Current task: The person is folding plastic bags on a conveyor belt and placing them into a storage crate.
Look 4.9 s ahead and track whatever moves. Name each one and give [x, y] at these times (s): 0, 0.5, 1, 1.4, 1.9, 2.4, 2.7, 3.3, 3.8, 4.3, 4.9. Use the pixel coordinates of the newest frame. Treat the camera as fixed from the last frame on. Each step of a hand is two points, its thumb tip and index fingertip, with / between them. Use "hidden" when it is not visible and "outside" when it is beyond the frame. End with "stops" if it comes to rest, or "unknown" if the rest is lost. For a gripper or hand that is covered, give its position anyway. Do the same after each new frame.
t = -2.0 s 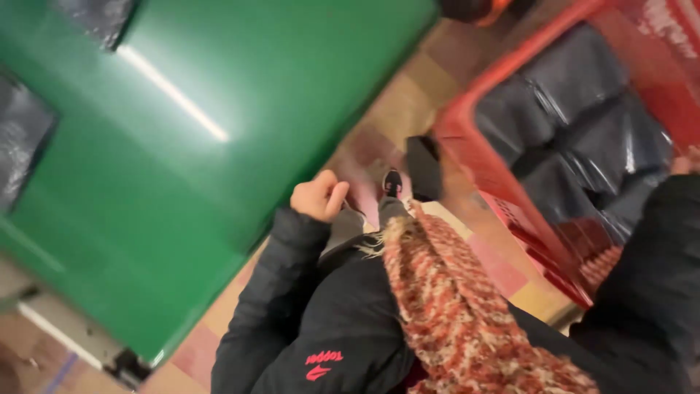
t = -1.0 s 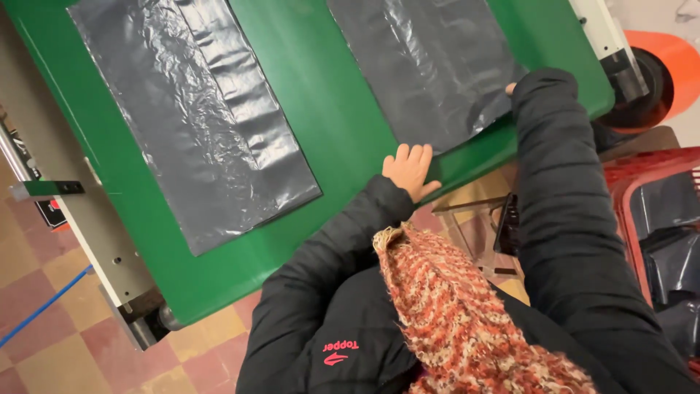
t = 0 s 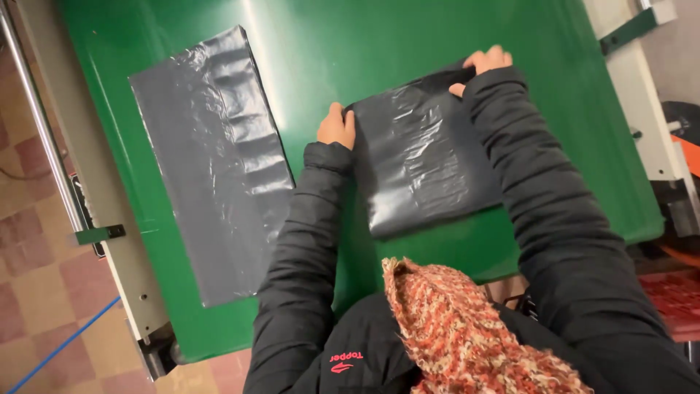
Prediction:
dark gray plastic bag: [427, 153] [422, 162] [427, 177] [438, 197] [444, 201] [439, 213] [437, 211] [546, 193] stops
dark gray plastic bag: [213, 164] [213, 164] [213, 164] [213, 164] [213, 164] [213, 164] [213, 164] [346, 128] [355, 155] [358, 130] [365, 108]
left hand: [351, 112]/[342, 110] [340, 154]/[372, 147] [390, 219]/[371, 194] [419, 201]/[418, 210] [419, 174]/[404, 177] [415, 177]/[401, 158] [424, 185]/[402, 159] [385, 216]/[380, 198] [387, 291]/[388, 284] [270, 128]/[266, 125] [300, 98]/[313, 91]
right hand: [453, 87]/[466, 64] [468, 112]/[471, 106] [480, 178]/[475, 173] [432, 230]/[423, 218] [465, 203]/[459, 193] [409, 206]/[417, 175] [459, 187]/[475, 158] [412, 215]/[399, 178] [415, 240]/[401, 224] [394, 92]/[394, 81] [382, 43]/[385, 25]

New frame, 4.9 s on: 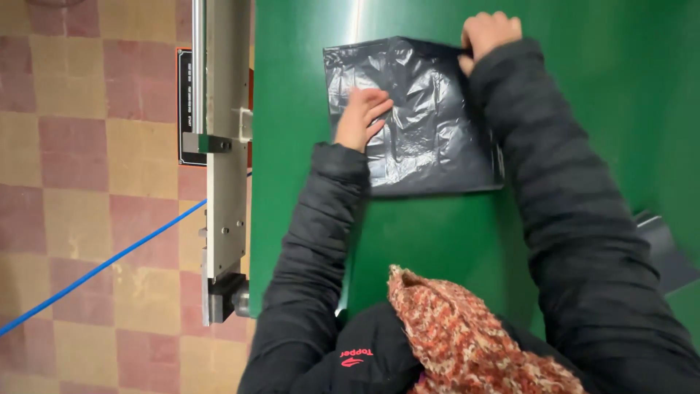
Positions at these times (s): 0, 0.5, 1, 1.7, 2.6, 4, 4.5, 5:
dark gray plastic bag: [665, 250] [665, 250] [665, 250] [665, 250] [618, 256] hidden hidden hidden
dark gray plastic bag: [413, 118] [391, 176] [417, 214] [490, 204] [571, 219] hidden hidden hidden
dark gray plastic bag: hidden hidden hidden hidden hidden [264, 18] [264, 18] [351, 99]
left hand: [371, 97]/[380, 92] [339, 178]/[317, 149] [398, 208]/[397, 214] [445, 193]/[442, 186] [508, 209]/[511, 197] [465, 244]/[451, 249] [378, 198]/[369, 194] [349, 67]/[353, 58]
right hand: [465, 61]/[475, 44] [445, 186]/[439, 182] [406, 249]/[387, 236] [479, 194]/[496, 182] [538, 214]/[584, 179] unknown

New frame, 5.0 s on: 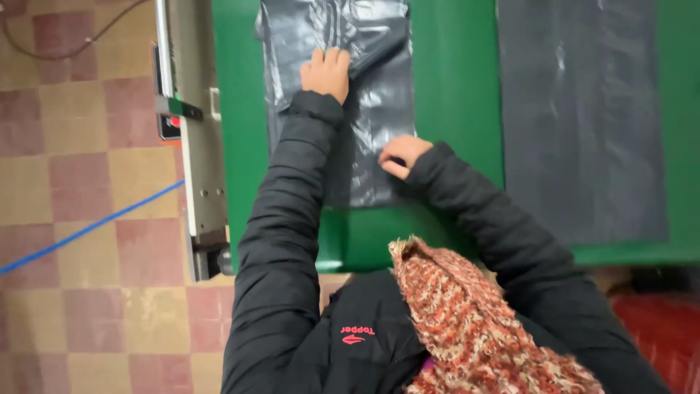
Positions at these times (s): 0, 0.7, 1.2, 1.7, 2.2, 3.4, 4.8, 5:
dark gray plastic bag: [345, 98] [362, 29] [384, 56] [386, 84] [375, 131] [369, 105] [391, 71] [378, 90]
left hand: [341, 67]/[344, 58] [341, 66]/[331, 59] [381, 183]/[381, 180] [384, 211]/[375, 192] [389, 199]/[368, 151] [390, 185]/[374, 150] [370, 73]/[394, 74] [293, 76]/[349, 78]
right hand: [383, 167]/[383, 162] [386, 28]/outside unknown

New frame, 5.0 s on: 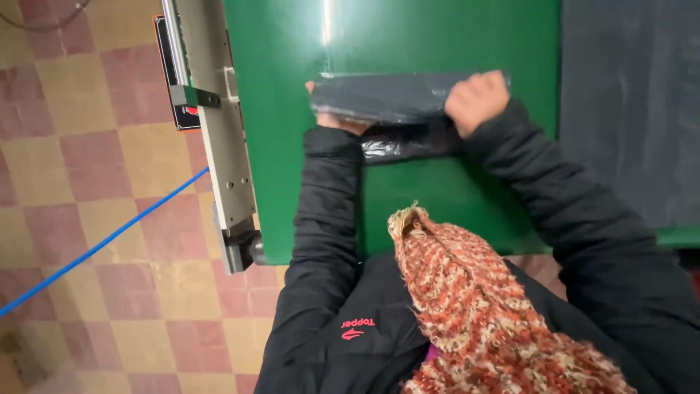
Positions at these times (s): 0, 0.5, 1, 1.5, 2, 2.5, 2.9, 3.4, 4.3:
dark gray plastic bag: [405, 109] [408, 147] [410, 157] [437, 164] [410, 165] [410, 165] [410, 165] [417, 179] [429, 204]
dark gray plastic bag: [632, 104] [632, 104] [632, 104] [632, 104] [566, 131] [612, 106] [624, 74] [597, 10] [579, 71]
left hand: [309, 83]/[366, 79] [386, 128]/[377, 100] [356, 200]/[353, 195] [394, 146]/[386, 146] [511, 218]/[518, 186] [531, 218]/[529, 196] [539, 192]/[539, 180] outside [402, 177]/[396, 165]
right hand: [454, 106]/[457, 102] [367, 132]/[376, 110] [382, 204]/[373, 164] [444, 173]/[434, 164] [632, 153]/[670, 142] [666, 166]/[678, 127] outside outside [661, 16]/[673, 7]

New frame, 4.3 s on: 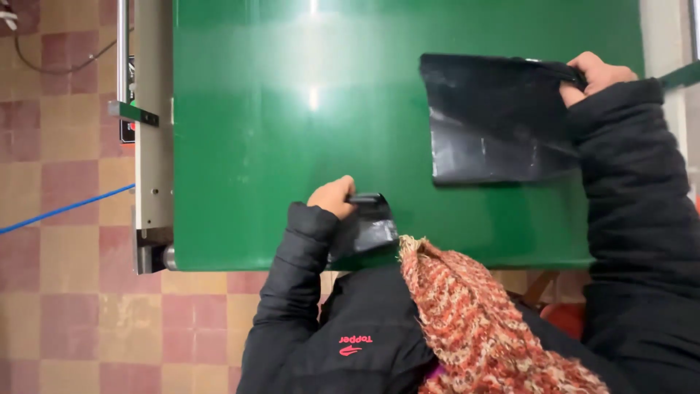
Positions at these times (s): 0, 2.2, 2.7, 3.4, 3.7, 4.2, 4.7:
dark gray plastic bag: [363, 228] [304, 172] [304, 172] [304, 172] [304, 172] [304, 172] [338, 176]
dark gray plastic bag: [501, 120] [444, 149] [451, 168] [476, 175] [480, 183] [467, 181] [329, 162]
left hand: [349, 202]/[344, 190] [419, 151]/[427, 145] [365, 152]/[368, 145] [420, 219]/[415, 216] [447, 174]/[439, 193] [445, 169]/[435, 161] [330, 146]/[318, 137]

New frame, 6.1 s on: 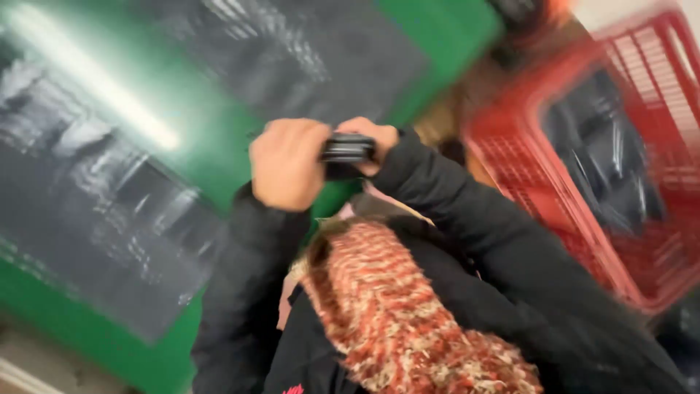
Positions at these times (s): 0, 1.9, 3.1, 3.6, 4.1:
dark gray plastic bag: [290, 49] [290, 49] [378, 45] [318, 30] outside
left hand: [322, 148]/[326, 134] [87, 216]/[32, 231] [386, 150]/[380, 138] [234, 65]/[227, 58] outside
right hand: [357, 160]/[348, 125] [525, 13]/[535, 3] [446, 29]/outside outside outside

